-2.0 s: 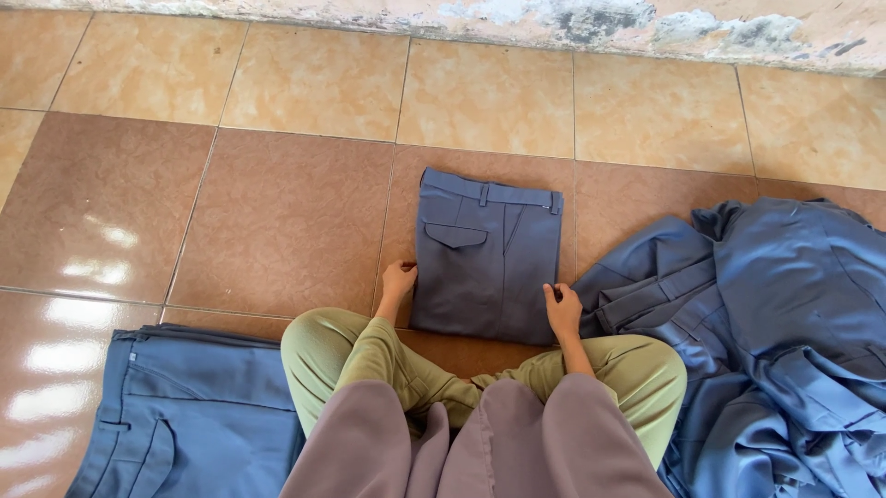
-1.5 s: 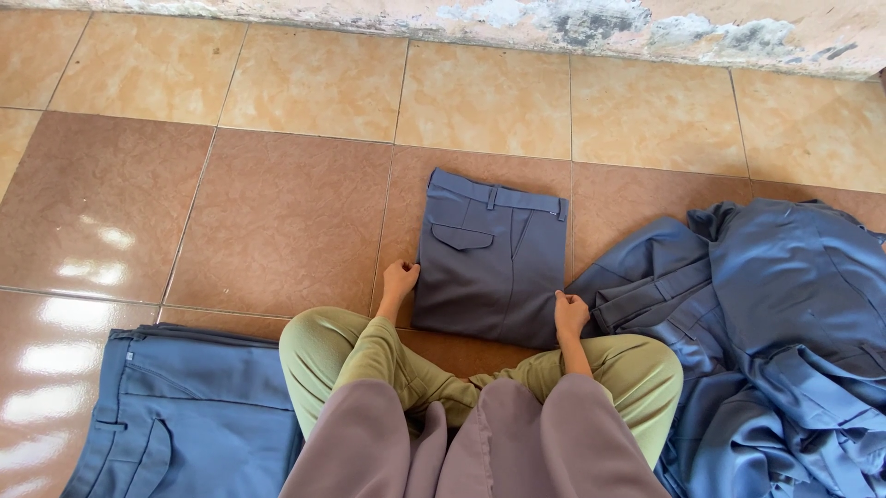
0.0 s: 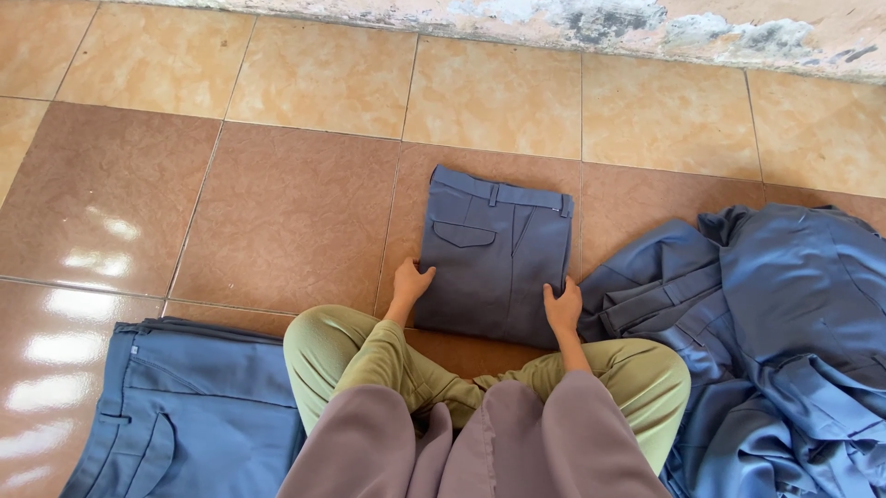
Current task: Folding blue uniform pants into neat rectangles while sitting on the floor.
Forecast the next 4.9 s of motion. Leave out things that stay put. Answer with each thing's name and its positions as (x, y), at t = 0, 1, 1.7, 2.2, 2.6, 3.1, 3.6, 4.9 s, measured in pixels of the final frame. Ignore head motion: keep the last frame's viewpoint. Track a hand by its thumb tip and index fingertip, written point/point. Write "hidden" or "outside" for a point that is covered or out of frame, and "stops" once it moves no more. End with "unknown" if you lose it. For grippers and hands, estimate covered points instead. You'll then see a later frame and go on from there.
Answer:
blue uniform pants with flap pocket: (493, 257) (502, 274) (445, 277) (270, 345) outside (167, 474) (146, 486) outside
left hand: (433, 270)/(418, 263) (464, 246)/(453, 247) (373, 282)/(386, 267) (208, 425)/(230, 387) outside outside outside (189, 442)/(143, 454)
right hand: (547, 284)/(565, 277) (555, 265)/(567, 264) (532, 269)/(537, 258) (394, 278)/(389, 258) (179, 357)/(186, 326) (258, 389)/(267, 369) (239, 394)/(212, 358) (188, 434)/(164, 405)

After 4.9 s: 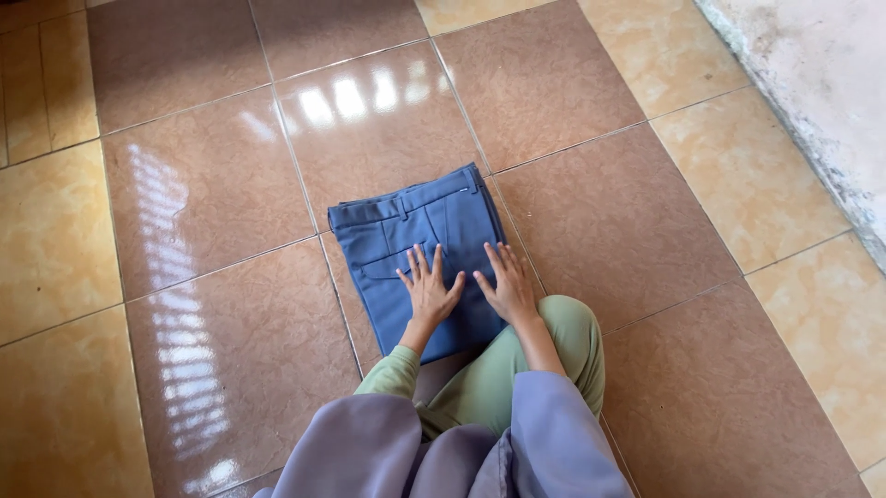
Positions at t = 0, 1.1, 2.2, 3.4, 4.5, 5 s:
blue uniform pants with flap pocket: (422, 263) (490, 282) stops
left hand: (464, 275)/(438, 247) outside outside outside outside outside
right hand: (475, 274)/(486, 242) outside outside outside outside outside

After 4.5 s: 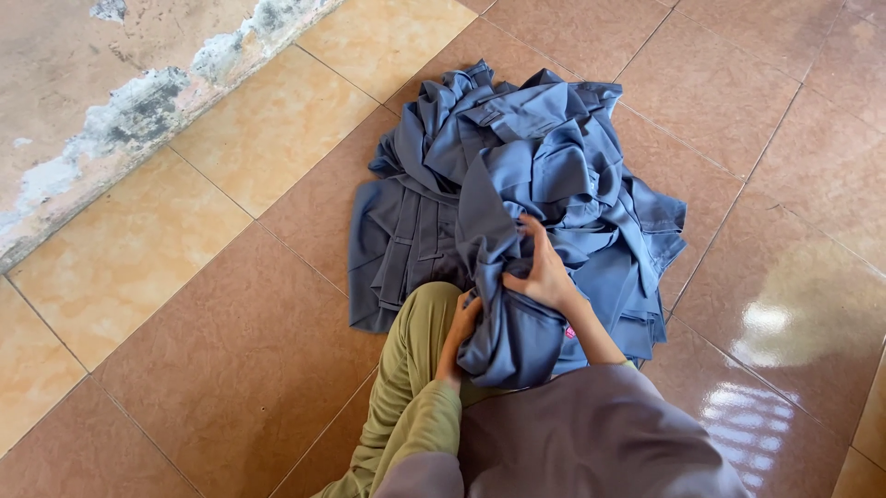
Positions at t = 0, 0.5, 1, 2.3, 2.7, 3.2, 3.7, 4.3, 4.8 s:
blue uniform pants with red label: (509, 277) (503, 268) (507, 288) (295, 278) (246, 330) (246, 328) (234, 340) stops
left hand: (491, 298)/(489, 288) (500, 287)/(462, 269) (505, 307)/(481, 278) (282, 317)/(233, 300) (193, 424)/(157, 442) (256, 412)/(236, 408) (159, 478)/outside (144, 467)/(158, 460) (109, 480)/(143, 482)
right hand: (505, 278)/(519, 213) (480, 234)/(493, 222) (495, 282)/(521, 256) (267, 297)/(271, 245) (273, 365)/(259, 325) (310, 394)/(293, 339) (302, 417)/(279, 355) (302, 340)/(306, 335) (321, 357)/(314, 349)

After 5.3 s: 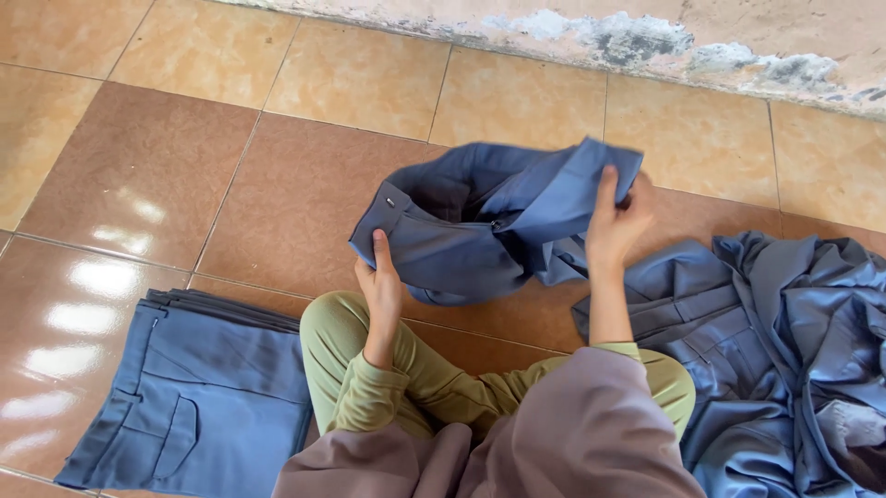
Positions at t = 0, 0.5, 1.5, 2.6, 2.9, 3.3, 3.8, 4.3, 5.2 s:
blue uniform pants with red label: (487, 224) (466, 237) (440, 236) (507, 229) (513, 228) (478, 206) (430, 211) (435, 203) (513, 190)
left hand: (376, 240)/(391, 235) (440, 206)/(436, 196) (379, 179)/(372, 149) (468, 284)/(449, 252) (474, 265)/(474, 249) (470, 180)/(476, 165) (371, 106)/(365, 88) (380, 110)/(374, 99) (336, 196)/(333, 183)
right hand: (616, 162)/(609, 194) (437, 228)/(423, 220) (480, 308)/(496, 298) (555, 285)/(559, 287) (566, 270)/(572, 270) (549, 287)/(560, 287) (594, 286)/(596, 279) (602, 303)/(601, 283) (677, 272)/(678, 255)

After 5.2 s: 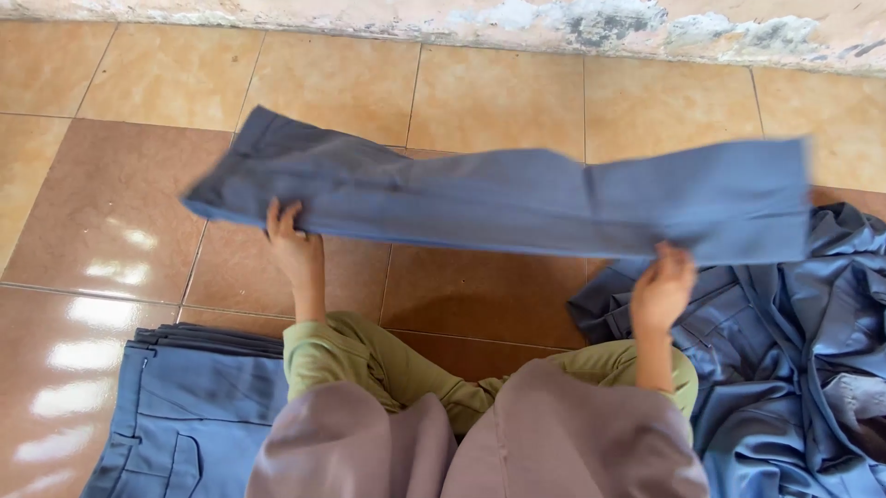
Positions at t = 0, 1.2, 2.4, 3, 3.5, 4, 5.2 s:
blue uniform pants with red label: (485, 196) (407, 234) (396, 235) (372, 234) (365, 234) (387, 232) (480, 250)
left hand: (306, 219)/(301, 207) (371, 267)/(360, 252) (457, 275)/(449, 281) (411, 256)/(408, 243) (402, 263)/(367, 257) (411, 273)/(391, 257) (432, 282)/(412, 255)
right hand: (659, 264)/(658, 247) (594, 286)/(621, 285) (518, 300)/(519, 292) (484, 299)/(490, 285) (501, 293)/(516, 288) (533, 290)/(538, 286) (547, 274)/(547, 260)

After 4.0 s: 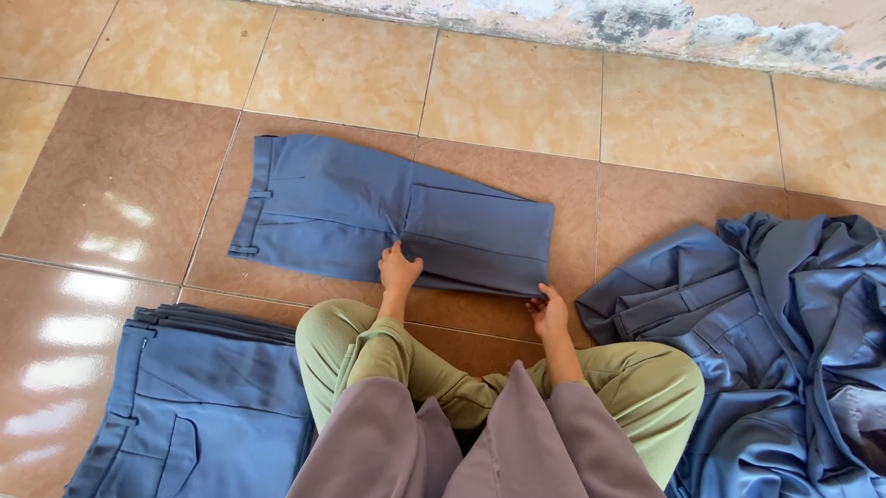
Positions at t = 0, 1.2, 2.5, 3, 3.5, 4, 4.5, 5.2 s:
blue uniform pants with red label: (395, 219) (489, 240) (447, 233) (488, 242) (490, 245) stops
left hand: (418, 261)/(398, 244) (439, 270)/(420, 243) (453, 297)/(431, 285) (432, 263)/(418, 255) (444, 283)/(432, 270) (446, 278)/(425, 267) (451, 272)/(428, 263) (438, 295)/(423, 283)
right hand: (540, 284)/(544, 279) (557, 267)/(558, 253) (511, 311)/(502, 284) (493, 304)/(494, 291) (536, 300)/(545, 302) (530, 301)/(541, 292) (517, 307)/(526, 300) (525, 306)/(532, 312)

